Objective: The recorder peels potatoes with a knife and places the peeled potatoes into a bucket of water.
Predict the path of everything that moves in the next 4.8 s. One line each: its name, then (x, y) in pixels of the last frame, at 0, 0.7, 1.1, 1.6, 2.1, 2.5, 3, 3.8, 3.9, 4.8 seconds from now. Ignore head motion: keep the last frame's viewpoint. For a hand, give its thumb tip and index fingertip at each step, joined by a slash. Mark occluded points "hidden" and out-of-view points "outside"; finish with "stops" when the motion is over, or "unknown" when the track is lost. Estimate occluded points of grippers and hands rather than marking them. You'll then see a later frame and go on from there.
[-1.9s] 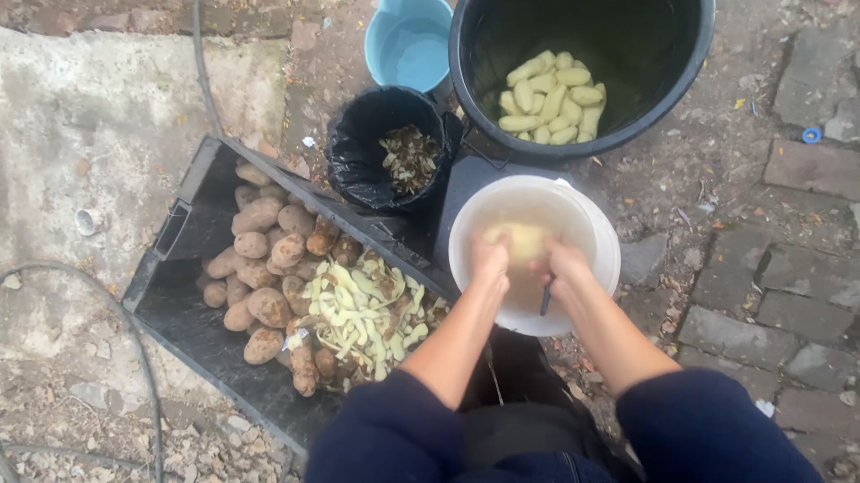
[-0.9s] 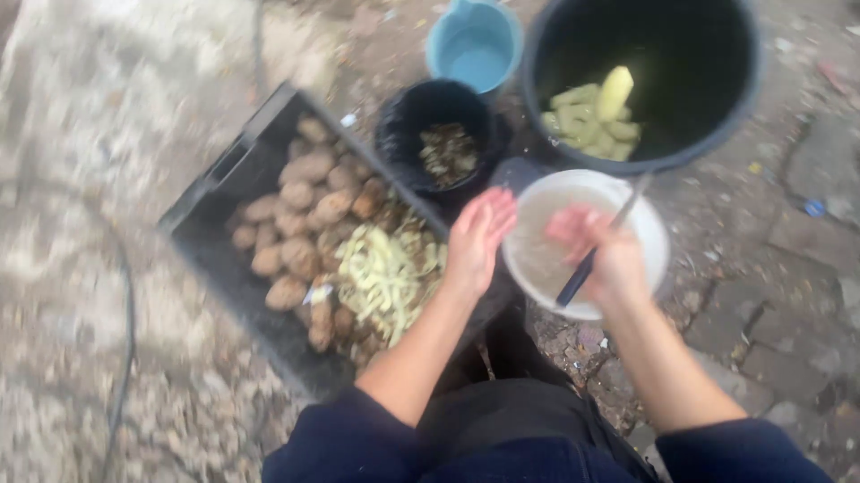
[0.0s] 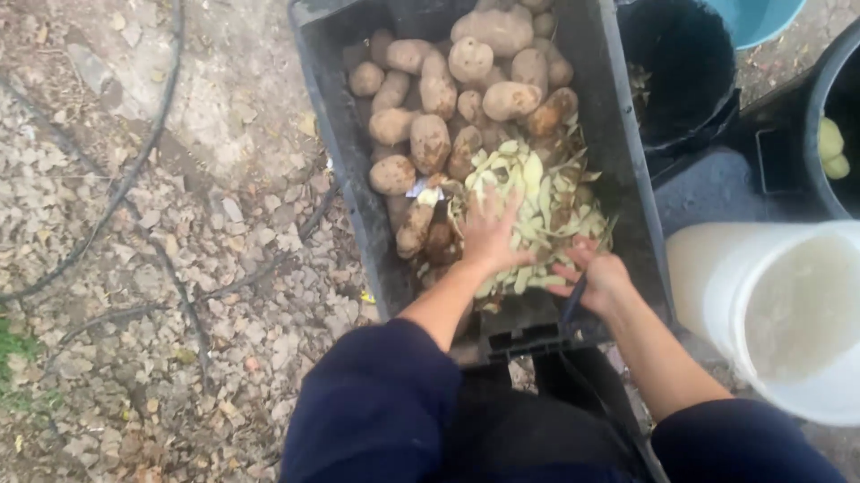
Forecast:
knife with dark blue handle: (575, 295) (523, 270) (736, 139) (621, 194) (564, 222) (570, 212) (800, 135) hidden hidden (665, 211)
handful of potato peels: (521, 208) (525, 205) (689, 86) (647, 42) (647, 42) (647, 42) hidden hidden hidden hidden
handful of potato peels: hidden hidden hidden (547, 198) (557, 176) (563, 171) (749, 31) (623, 69) (623, 69) hidden
handful of potato peels: hidden hidden hidden hidden hidden hidden hidden (521, 229) (516, 232) (614, 79)
left hand: (537, 259)/(518, 190) (532, 173)/(536, 190) (674, 107)/(695, 77) (513, 96)/(512, 101) (552, 180)/(553, 163) (544, 149)/(576, 160) (696, 71)/(767, 31) (476, 239)/(461, 252) (476, 233)/(458, 251) (654, 127)/(675, 76)
right hand: (584, 244)/(582, 238) (532, 218)/(530, 216) (700, 136)/(696, 138) (615, 154)/(609, 139) (574, 182)/(569, 194) (563, 187)/(557, 186) (740, 128)/(744, 95) (530, 185)/(532, 159) (519, 187)/(525, 162) (614, 163)/(602, 118)

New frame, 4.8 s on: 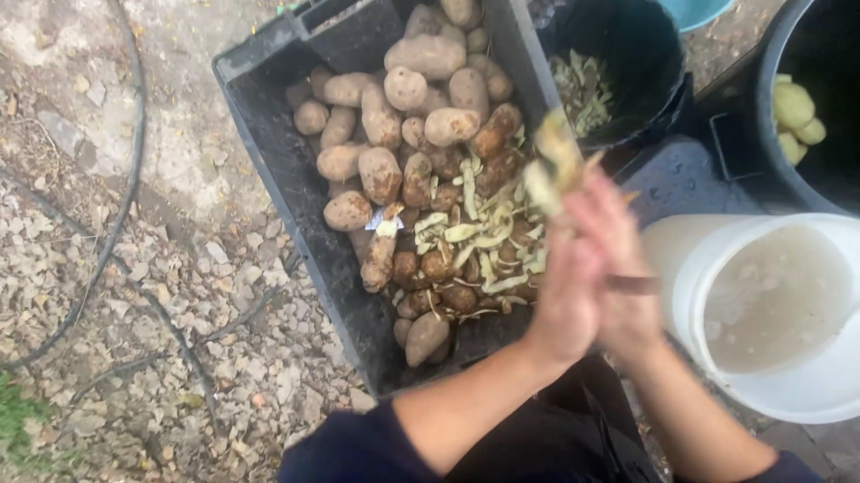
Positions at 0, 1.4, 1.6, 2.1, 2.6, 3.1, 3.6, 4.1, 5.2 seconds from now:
knife with dark blue handle: (632, 284) hidden hidden (578, 301) (584, 327) (573, 346) (444, 457) (389, 461) (420, 356)
handful of potato peels: (559, 164) (548, 92) hidden hidden hidden hidden hidden hidden hidden
small bunch of potato peels: hidden (503, 176) (634, 105) (586, 113) (586, 113) hidden hidden hidden hidden
large oval potato: hidden (430, 260) (430, 260) (442, 276) (446, 266) (488, 307) (433, 405) (388, 457) (414, 295)
left hand: (598, 226)/(612, 171) (546, 242)/(551, 199) (636, 208)/(615, 136) (457, 268)/(454, 253) (472, 285)/(447, 252) (447, 339)/(472, 290) (364, 457)/(441, 431) outside (353, 308)/(388, 284)
right hand: (574, 239)/(557, 194) (542, 250)/(531, 216) (604, 277)/(576, 255) (559, 282)/(532, 280) (562, 309)/(538, 307) (570, 356)/(564, 340) outside/(522, 472) outside/(496, 474) (406, 449)/(490, 385)

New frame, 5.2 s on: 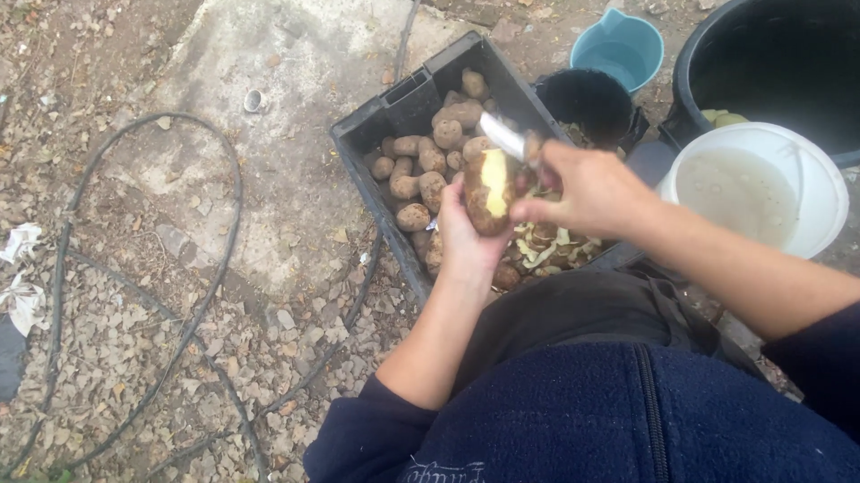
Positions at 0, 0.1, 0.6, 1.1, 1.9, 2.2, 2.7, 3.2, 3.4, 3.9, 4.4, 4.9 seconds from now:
knife with dark blue handle: (512, 142) (509, 141) (480, 227) (501, 159) (503, 154) (496, 176) (491, 196) (524, 117) (567, 49) (513, 167) (507, 166) (503, 171)
large oval potato: (489, 190) (495, 193) (486, 193) (492, 199) (489, 209) (489, 208) (494, 200) (480, 211) (484, 212) (506, 220) (502, 220) (501, 210)
left hand: (463, 168)/(478, 165) (466, 167)/(487, 165) (456, 169)/(480, 170) (464, 166)/(486, 168) (451, 172)/(489, 178) (463, 177)/(493, 170) (455, 188)/(490, 172) (454, 200)/(473, 188) (459, 201)/(484, 182) (474, 190)/(501, 180) (468, 191)/(502, 180) (473, 182)/(495, 177)
right hand: (510, 216)/(549, 188) (503, 228)/(545, 181) (501, 235)/(534, 229) (497, 236)/(546, 192) (506, 242)/(542, 187) (502, 216)/(547, 200) (501, 239)/(540, 217) (554, 133)/(558, 115) (585, 46)/(597, 103) (516, 240)/(561, 200) (510, 241)/(555, 200) (507, 252)/(557, 214)

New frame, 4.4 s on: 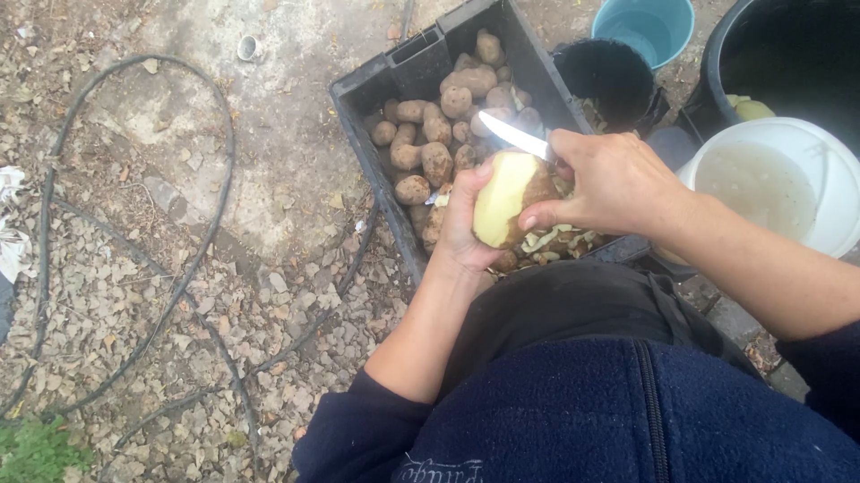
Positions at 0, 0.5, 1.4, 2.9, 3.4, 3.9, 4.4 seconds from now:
knife with dark blue handle: (521, 140) (516, 144) (523, 138) (516, 143) (519, 136) (496, 160) (493, 196)
large oval potato: (511, 197) (510, 186) (505, 190) (504, 185) (496, 184) (499, 183) (503, 181)
left hand: (478, 165)/(515, 154) (483, 155)/(506, 151) (475, 156)/(505, 154) (476, 153)/(499, 147) (475, 152)/(500, 153) stops
right hand: (520, 220)/(570, 179) (514, 232)/(570, 194) (520, 223)/(562, 185) (503, 232)/(550, 184) (510, 219)/(556, 180) (498, 227)/(548, 186) (516, 201)/(542, 225)

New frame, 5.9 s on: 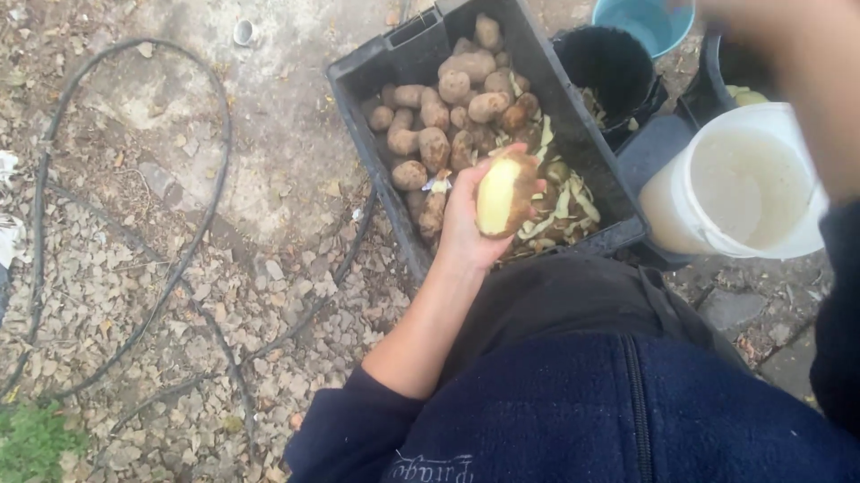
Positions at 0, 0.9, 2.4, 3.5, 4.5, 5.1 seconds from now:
knife with dark blue handle: hidden (519, 174) (508, 187) (519, 131) (505, 141) (548, 55)
large oval potato: (505, 195) (509, 191) (494, 182) (501, 183) (505, 165) (494, 175)
left hand: (487, 162)/(518, 143) (491, 158)/(516, 132) (466, 153)/(486, 138) (477, 151)/(500, 144) (461, 153)/(480, 151) (473, 167)/(479, 153)

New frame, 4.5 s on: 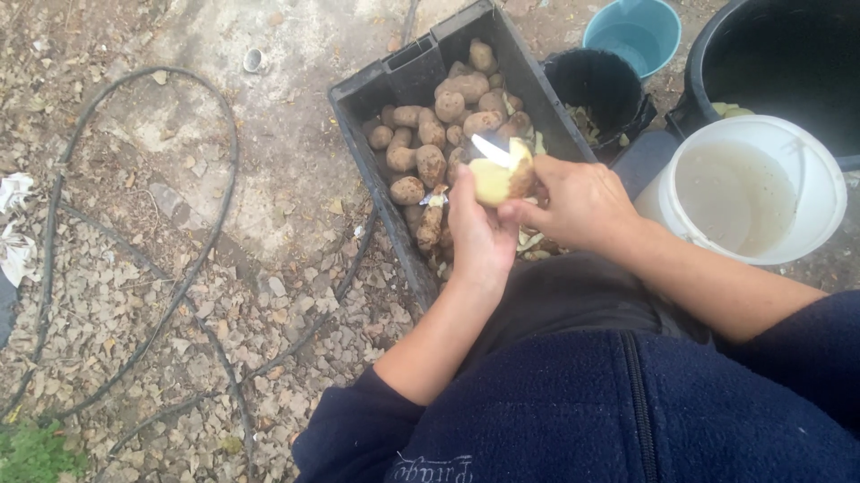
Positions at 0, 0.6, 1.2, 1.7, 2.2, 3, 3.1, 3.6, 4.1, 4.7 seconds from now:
knife with dark blue handle: (500, 154) (539, 72) (487, 194) (495, 192) hidden hidden hidden (735, 168) (519, 165) (490, 177)
large oval potato: (500, 177) (490, 187) (491, 189) (482, 197) (533, 215) (637, 186) (696, 161) hidden hidden hidden
muddy brown potato: hidden hidden hidden hidden hidden (500, 270) (501, 261) (507, 251) (506, 210) (491, 199)
left hand: (457, 167)/(475, 164) (469, 179)/(475, 166) (466, 166)/(484, 166) (454, 173)/(467, 175) (510, 187)/(516, 174) (519, 275)/(489, 254) (517, 274)/(489, 250) (511, 259)/(499, 236) (493, 186)/(514, 171) (466, 166)/(493, 147)
right hand: (508, 204)/(550, 196) (556, 108)/(572, 124) (489, 222)/(534, 204) (506, 192)/(543, 222) (530, 219)/(543, 204) (635, 199)/(662, 170) (679, 182)/(719, 157) (713, 200)/(737, 210) (525, 212)/(550, 195) (503, 191)/(541, 182)

